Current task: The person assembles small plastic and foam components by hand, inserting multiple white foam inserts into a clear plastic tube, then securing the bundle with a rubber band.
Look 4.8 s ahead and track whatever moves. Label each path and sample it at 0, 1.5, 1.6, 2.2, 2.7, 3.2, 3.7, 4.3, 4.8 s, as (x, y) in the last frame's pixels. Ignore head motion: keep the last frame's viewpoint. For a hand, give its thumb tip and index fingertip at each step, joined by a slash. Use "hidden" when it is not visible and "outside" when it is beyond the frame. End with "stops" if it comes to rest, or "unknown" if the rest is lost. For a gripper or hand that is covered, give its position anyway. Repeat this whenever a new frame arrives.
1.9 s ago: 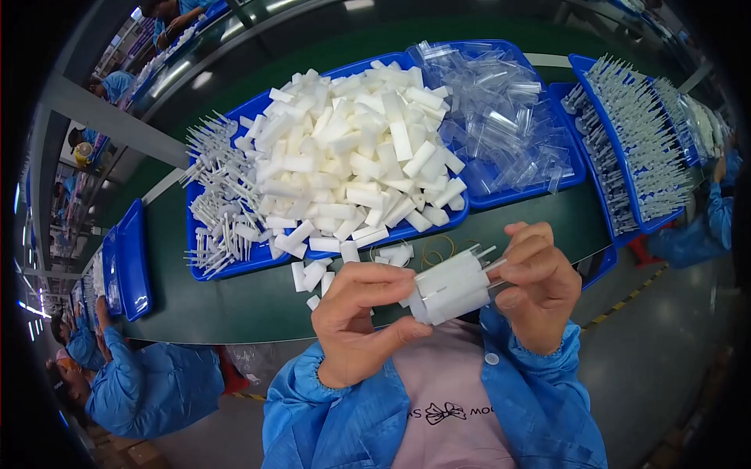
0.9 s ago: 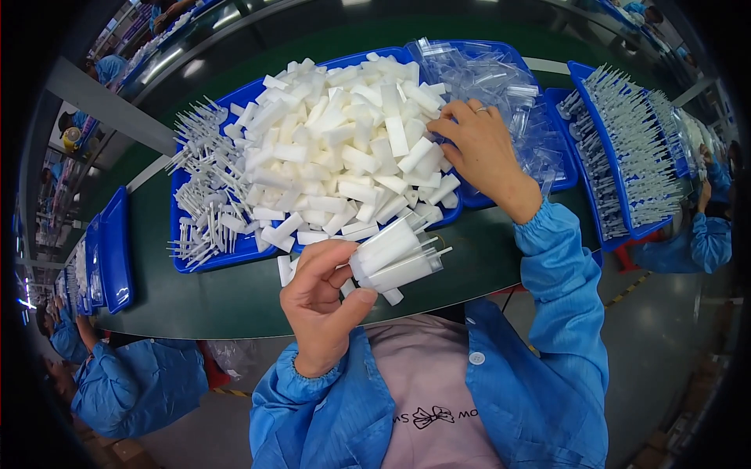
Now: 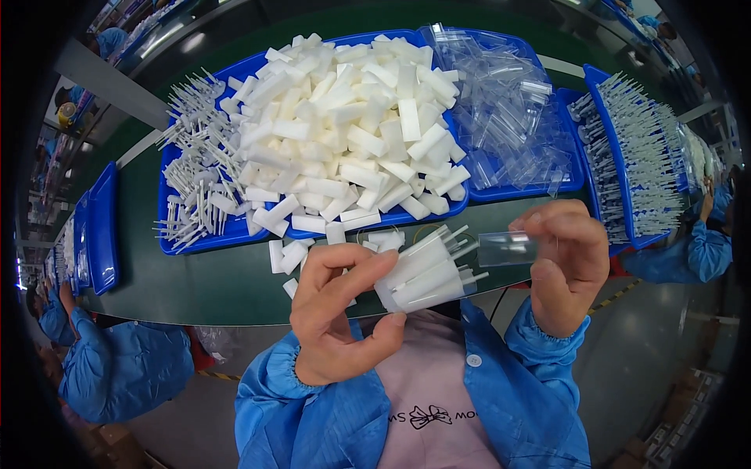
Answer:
pronged holder filled with foam inserts: (422, 274) (441, 283) (442, 289) (447, 289) (455, 303) (433, 277) (386, 277) (405, 310) (438, 303)
clear plastic sleeve: (507, 249) (510, 286) (509, 294) (505, 292) (461, 308) hidden hidden hidden hidden
yellow rubber band: hidden hidden hidden (471, 248) (471, 248) hidden hidden (451, 253) (438, 297)
left hand: (392, 317)/(383, 257) (406, 316)/(438, 283) (406, 318)/(439, 288) (426, 332)/(406, 271) (429, 336)/(418, 292) (447, 322)/(443, 236) (415, 309)/(429, 239) (434, 334)/(420, 235) (450, 318)/(446, 294)
right hand: (532, 265)/(543, 230) (511, 293)/(546, 266) (510, 298)/(547, 269) (530, 303)/(536, 275) (486, 331)/(499, 309) (444, 311)/(435, 252) (440, 312)/(453, 250) (464, 260)/(473, 255) (418, 382)/(428, 378)

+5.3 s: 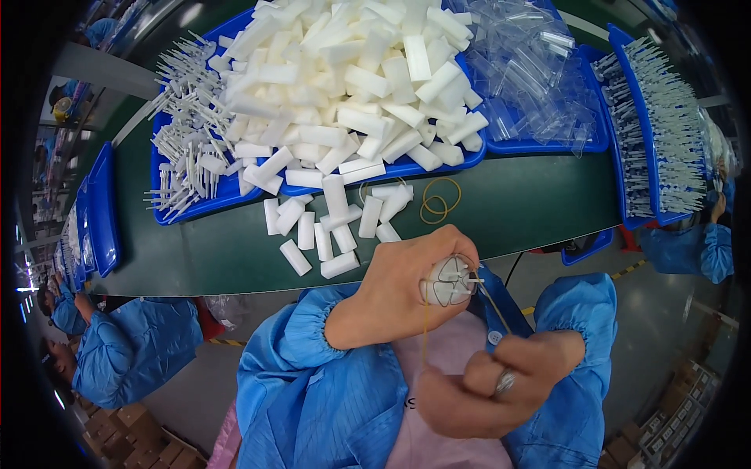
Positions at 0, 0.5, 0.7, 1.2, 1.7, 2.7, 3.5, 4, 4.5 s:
pronged holder filled with foam inserts: (447, 281) (431, 266) (363, 262) (367, 256) (453, 301) (542, 206) (539, 208) (533, 205) outside
yellow rubber band: (425, 322) (391, 314) (459, 253) (426, 267) hidden hidden hidden hidden hidden
small bunch of white foam inserts: (332, 226) (332, 226) (332, 226) (332, 226) (332, 226) (366, 228) (400, 215) (393, 208) (378, 217)
left hand: (464, 293)/(462, 269) (458, 292)/(472, 249) (427, 304)/(436, 220) (301, 190)/(415, 177) (464, 283)/(435, 180) (385, 263)/(358, 207) (449, 253)/(462, 244) (456, 235)/(459, 226) (221, 195)/(209, 178)
right hand: (443, 386)/(432, 377) (414, 362)/(409, 360) (460, 319)/(480, 324) (506, 316)/(495, 262) (427, 305)/(421, 267) (524, 201)/(541, 190) (533, 192)/(544, 196) (530, 207)/(546, 186) outside

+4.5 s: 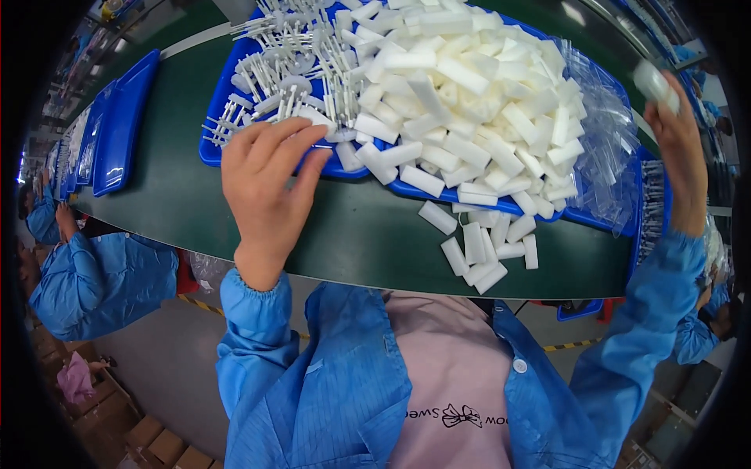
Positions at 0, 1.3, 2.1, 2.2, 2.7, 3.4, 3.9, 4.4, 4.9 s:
pronged holder filled with foam inserts: (655, 86) outside stops
white pronged plastic holder: hidden hidden hidden (318, 123) (314, 119) (270, 159) (424, 292) (510, 302) (505, 297)
white foam insert: hidden (541, 253) (541, 253) (541, 253) (541, 253) (564, 270) (577, 281) (538, 260) (528, 278)
left hand: (314, 161)/(316, 136) (334, 205)/(368, 175) (373, 186)/(362, 144) (338, 168)/(341, 142) (309, 146)/(302, 131) (257, 192)/(242, 162) (399, 319)/(389, 301) (481, 320)/(488, 303) (483, 324)/(495, 284)
right hand: (647, 97)/(641, 70) (596, 59)/(590, 31) (508, 310)/(508, 289) (492, 312)/(490, 294) (462, 318)/(463, 301) (376, 201)/(370, 189) (594, 290)/(587, 266) (576, 252)/(566, 235) (566, 261)/(559, 253)

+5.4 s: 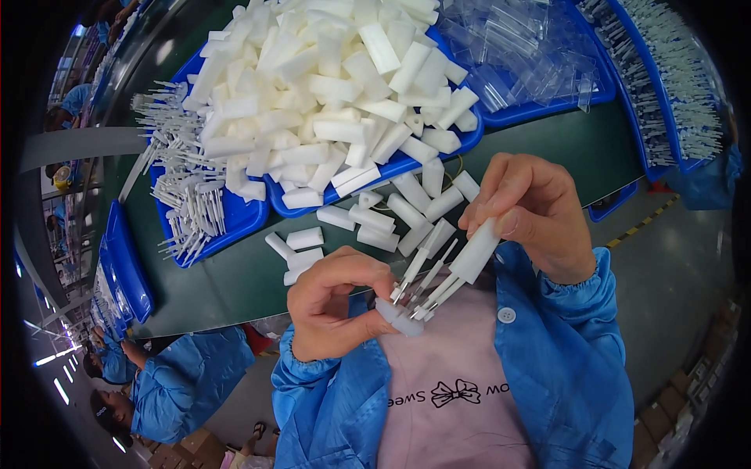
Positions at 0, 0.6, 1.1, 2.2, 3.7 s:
white pronged plastic holder: (415, 295) (406, 257) (359, 244) (451, 268) (438, 262)
white foam insert: (475, 251) (417, 245) (368, 236) (470, 271) (455, 254)
white foam insert: (467, 185) (467, 185) (499, 169) (495, 223) hidden
white foam insert: (433, 177) (433, 177) (433, 177) (433, 177) (479, 180)
left hand: (404, 324)/(374, 261) (407, 300)/(378, 253) (352, 275)/(329, 265) (425, 321)/(451, 303) (407, 300)/(424, 281)
right hand: (494, 223)/(492, 213) (486, 216)/(488, 192) (504, 191)/(491, 147) (508, 188)/(499, 185) (499, 155)/(483, 148)

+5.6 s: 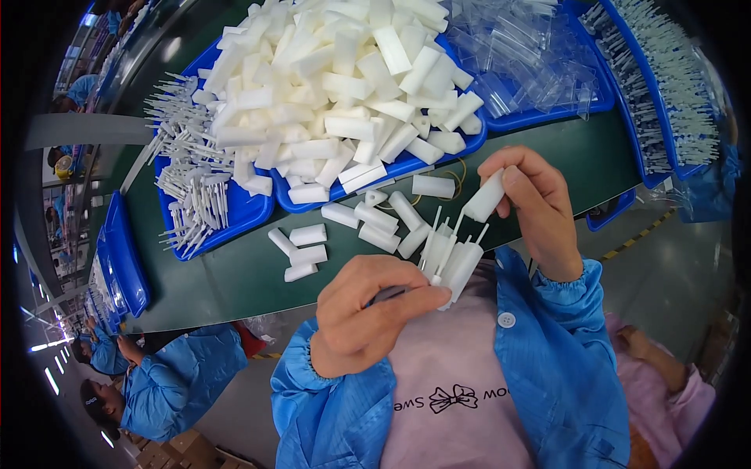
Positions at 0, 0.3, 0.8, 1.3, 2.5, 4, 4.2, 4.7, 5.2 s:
white pronged plastic holder: (447, 264) (448, 267) (454, 270) (400, 247) (453, 264) (368, 238) (367, 244) (359, 265) (351, 251)
white foam insert: (485, 196) (482, 213) (463, 267) hidden hidden hidden hidden hidden hidden
white foam insert: (433, 185) (433, 185) (433, 185) (434, 188) (499, 223) hidden hidden hidden hidden
clear plastic sleeve: hidden hidden hidden hidden hidden (588, 98) (599, 112) (603, 124) (574, 92)
left hand: (412, 310)/(438, 287) (415, 319)/(448, 298) (427, 297)/(436, 275) (379, 288)/(383, 268) (421, 314)/(461, 296) (332, 246)/(371, 182) (359, 267)/(371, 190) (411, 305)/(355, 200) (395, 287)/(351, 188)
right hand: (507, 170)/(484, 169) (504, 179)/(486, 191) (462, 252)/(468, 247) (452, 206)/(450, 184) (506, 203)/(481, 200) (582, 101)/(597, 90) (595, 112)/(601, 81) (600, 134)/(598, 105) (571, 100)/(572, 75)

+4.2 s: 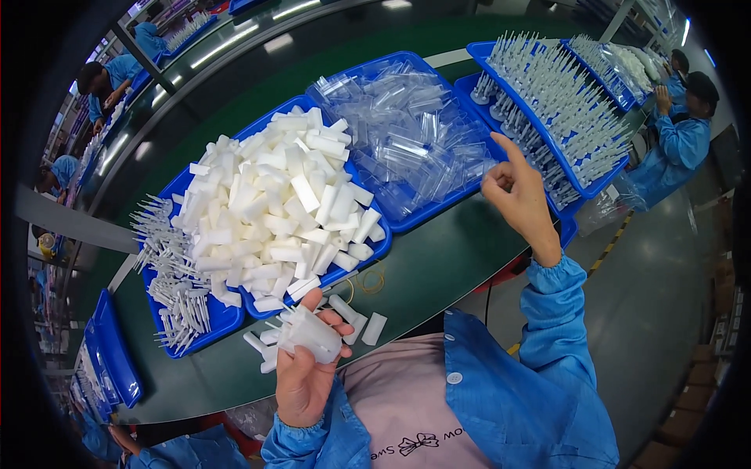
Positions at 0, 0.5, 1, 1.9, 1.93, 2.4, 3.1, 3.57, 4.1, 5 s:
white pronged plastic holder: (310, 334) (303, 348) (295, 339) (288, 327) (291, 324) (317, 322) (337, 325) (360, 315) (348, 307) (356, 320)
clear plastic sleeve: (493, 178) (472, 199) (450, 179) (412, 249) (412, 282) (358, 278) (416, 327) (406, 277) (417, 246) (402, 305)
left hand: (301, 348)/(311, 295) (340, 371)/(297, 305) (323, 358)/(293, 297) (281, 351)/(286, 278) (269, 346)/(288, 274) (348, 350)/(301, 273) (300, 346)/(335, 280) (377, 363)/(316, 289) (343, 340)/(318, 290) (347, 348)/(338, 318)
right hand: (488, 180)/(490, 149) (472, 208)/(464, 185) (449, 187)/(447, 165) (427, 255)/(420, 192) (427, 293)/(419, 225) (361, 287)/(339, 243) (390, 344)/(364, 301) (381, 341)/(371, 276) (429, 263)/(421, 194) (405, 330)/(421, 271)

